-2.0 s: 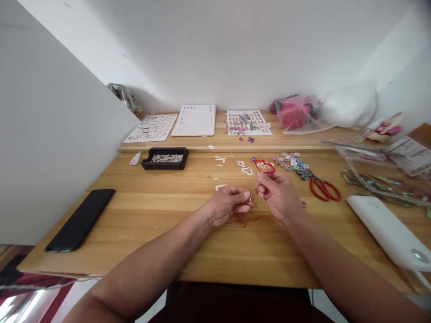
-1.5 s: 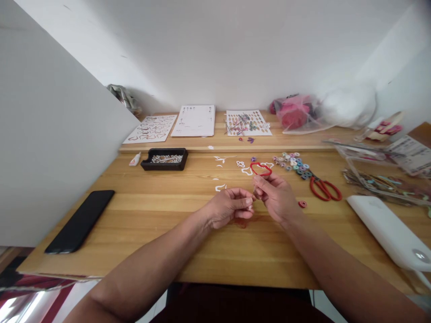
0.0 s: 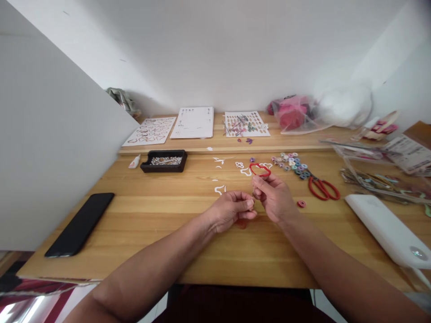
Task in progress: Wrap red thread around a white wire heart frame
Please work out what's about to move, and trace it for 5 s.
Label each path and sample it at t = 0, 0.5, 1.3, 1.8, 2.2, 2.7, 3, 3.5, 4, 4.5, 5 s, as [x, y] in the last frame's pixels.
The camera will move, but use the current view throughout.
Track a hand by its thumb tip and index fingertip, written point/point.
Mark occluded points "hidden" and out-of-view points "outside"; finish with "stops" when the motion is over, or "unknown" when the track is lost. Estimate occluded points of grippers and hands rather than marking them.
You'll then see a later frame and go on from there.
red thread-wrapped wire heart frame: [259, 170] [256, 171] [252, 171] [244, 183] [238, 191] [241, 187] [240, 192] [240, 187] [239, 176] [238, 178] [242, 182]
left hand: [258, 202]/[250, 203] [254, 195]/[246, 196] [254, 196]/[247, 199] [239, 177]/[236, 184] [242, 182]/[232, 191] [239, 179]/[235, 186] [244, 184]/[239, 190] [239, 179]/[234, 186] [236, 176]/[237, 181] [233, 176]/[232, 182] [238, 180]/[235, 189]
right hand: [252, 178]/[258, 181] [252, 179]/[254, 181] [250, 181]/[253, 182] [241, 191]/[249, 195] [236, 199]/[243, 201] [237, 193]/[243, 196] [243, 185]/[247, 189] [243, 183]/[244, 187] [240, 188]/[244, 193] [240, 189]/[244, 194] [243, 188]/[248, 194]

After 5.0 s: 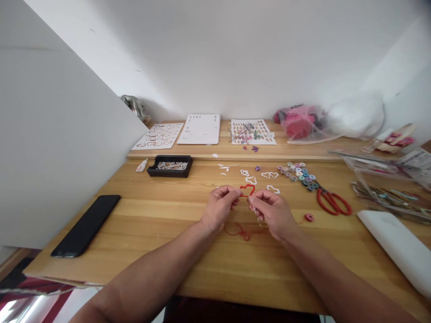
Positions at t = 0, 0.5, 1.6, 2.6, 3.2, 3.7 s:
red thread-wrapped wire heart frame: [246, 191] [239, 200] [237, 200] [237, 200] [239, 195] [239, 190]
right hand: [248, 197]/[253, 204] [241, 205]/[248, 213] [243, 209]/[246, 214] [243, 207]/[246, 212] [245, 202]/[248, 209] [244, 200]/[247, 207]

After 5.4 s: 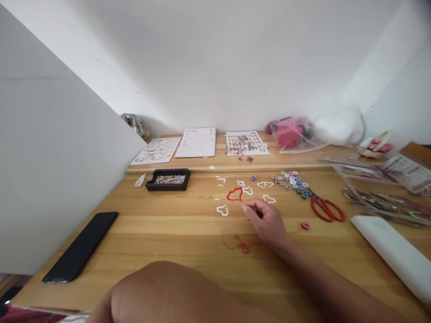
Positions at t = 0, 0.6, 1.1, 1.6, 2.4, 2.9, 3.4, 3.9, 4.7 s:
red thread-wrapped wire heart frame: [235, 195] [235, 194] [233, 195] [232, 194] [229, 193] [229, 192] [228, 188] [226, 187] [219, 185]
right hand: [244, 207]/[245, 214] [244, 206]/[244, 213] [242, 210]/[242, 214] [243, 212]/[241, 214] [239, 215]/[243, 226] [239, 219]/[243, 229] [237, 219]/[240, 226] [237, 218]/[239, 223] [235, 217]/[243, 225]

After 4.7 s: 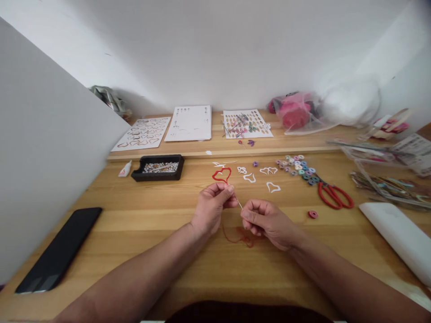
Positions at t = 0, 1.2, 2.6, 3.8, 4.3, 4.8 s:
red thread-wrapped wire heart frame: [222, 176] [217, 159] [194, 150] stops
left hand: [237, 186]/[229, 192] [223, 175]/[221, 180] [201, 158]/[201, 162] unknown
right hand: [240, 211]/[247, 218] [237, 216]/[243, 225] [236, 220]/[243, 230] [237, 224]/[240, 231] stops

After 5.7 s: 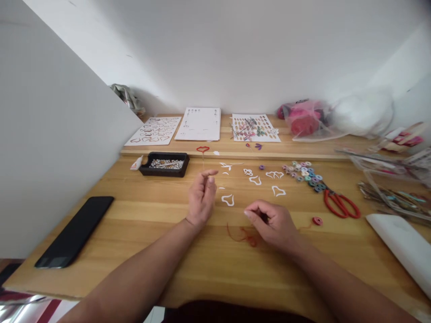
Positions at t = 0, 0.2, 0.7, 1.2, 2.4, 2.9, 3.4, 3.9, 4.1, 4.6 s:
left hand: [213, 178]/[216, 173] [209, 173]/[212, 171] [215, 175]/[216, 174] [216, 177]/[220, 176] [218, 179]/[220, 174] [225, 187]/[229, 185] [229, 191]/[228, 188] [230, 191]/[230, 190] [234, 194]/[233, 200] [223, 181]/[226, 183]
right hand: [248, 212]/[249, 219] [256, 203]/[256, 209] [243, 237]/[255, 245] [242, 235]/[256, 245] [241, 235]/[255, 243] [241, 234]/[255, 243] [238, 238]/[257, 244] [239, 230]/[255, 237] [242, 225]/[257, 233] [241, 232]/[253, 238]

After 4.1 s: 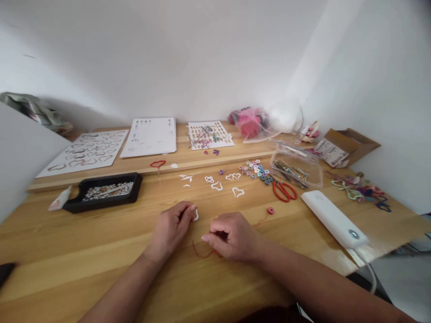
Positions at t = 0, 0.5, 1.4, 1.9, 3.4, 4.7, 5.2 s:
left hand: [195, 206]/[196, 213] [180, 196]/[186, 197] [190, 202]/[194, 199] [200, 216]/[207, 211] [185, 199]/[188, 192] [187, 202]/[188, 207] [186, 199]/[188, 207]
right hand: [206, 238]/[221, 242] [206, 247]/[219, 249] [225, 201]/[223, 203] [241, 198]/[235, 195] [239, 190]/[228, 183] [230, 193]/[222, 190] [228, 192]/[230, 198]

